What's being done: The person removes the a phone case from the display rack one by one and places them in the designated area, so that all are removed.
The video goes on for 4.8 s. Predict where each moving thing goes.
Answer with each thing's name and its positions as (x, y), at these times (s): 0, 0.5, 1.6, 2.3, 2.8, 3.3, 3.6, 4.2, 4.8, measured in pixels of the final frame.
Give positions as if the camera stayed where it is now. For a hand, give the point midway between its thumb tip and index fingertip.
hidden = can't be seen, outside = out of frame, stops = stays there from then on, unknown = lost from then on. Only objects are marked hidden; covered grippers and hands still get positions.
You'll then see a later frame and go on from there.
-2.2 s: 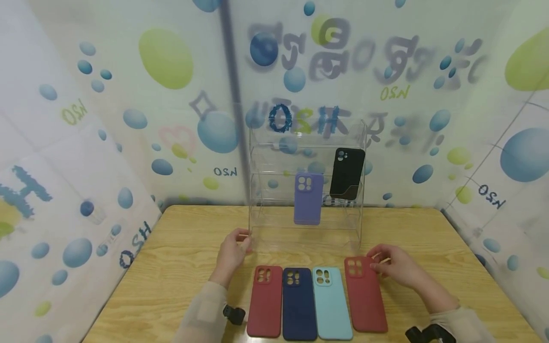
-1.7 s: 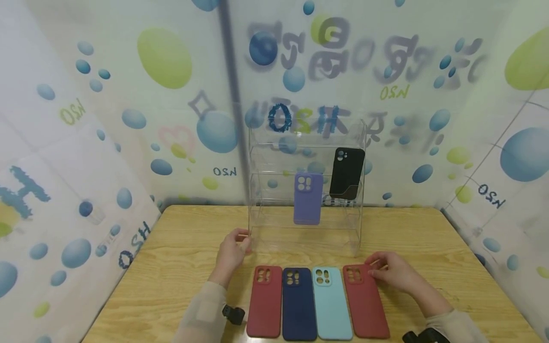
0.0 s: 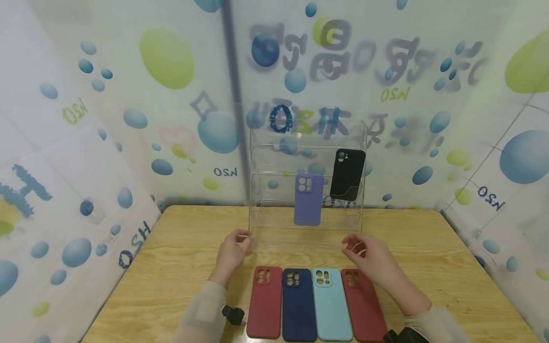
purple phone case: (309, 199) (309, 199) (308, 200) (309, 201) (311, 201) (313, 197) (315, 197) (324, 208) (339, 218)
right hand: (339, 248) (326, 210) (314, 183) (317, 183) (320, 185) (325, 182) (328, 182) (338, 191) (354, 201)

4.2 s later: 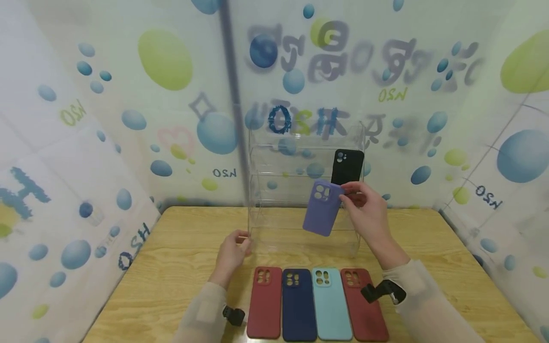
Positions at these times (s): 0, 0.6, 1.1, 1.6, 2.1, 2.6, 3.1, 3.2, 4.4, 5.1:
purple phone case: (323, 208) (338, 218) (353, 228) (372, 236) (389, 249) (401, 272) (398, 283) (397, 286) (396, 301) (394, 305)
right hand: (337, 192) (352, 201) (367, 209) (386, 216) (401, 226) (408, 245) (400, 254) (399, 256) (391, 272) (382, 257)

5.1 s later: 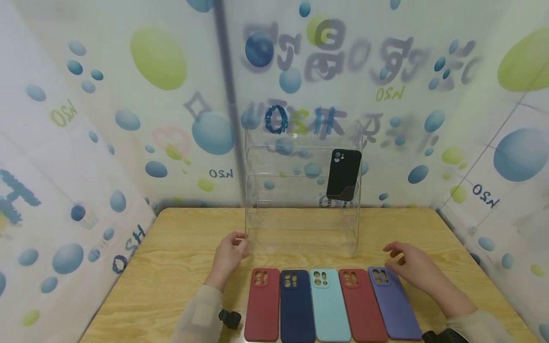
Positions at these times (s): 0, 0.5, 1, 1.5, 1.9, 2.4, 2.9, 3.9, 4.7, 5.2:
black phone case: (343, 174) (343, 174) (343, 174) (343, 175) (343, 176) (341, 177) (341, 177) (343, 171) (374, 202) (404, 224)
right hand: (380, 257) (369, 216) (359, 182) (353, 161) (353, 157) (350, 159) (350, 160) (359, 156) (390, 184) (418, 203)

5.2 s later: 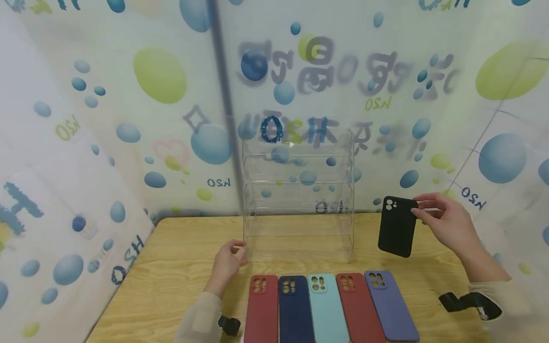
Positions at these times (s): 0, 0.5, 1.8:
black phone case: (397, 227) (415, 255) (420, 299)
right hand: (408, 205) (421, 230) (413, 270)

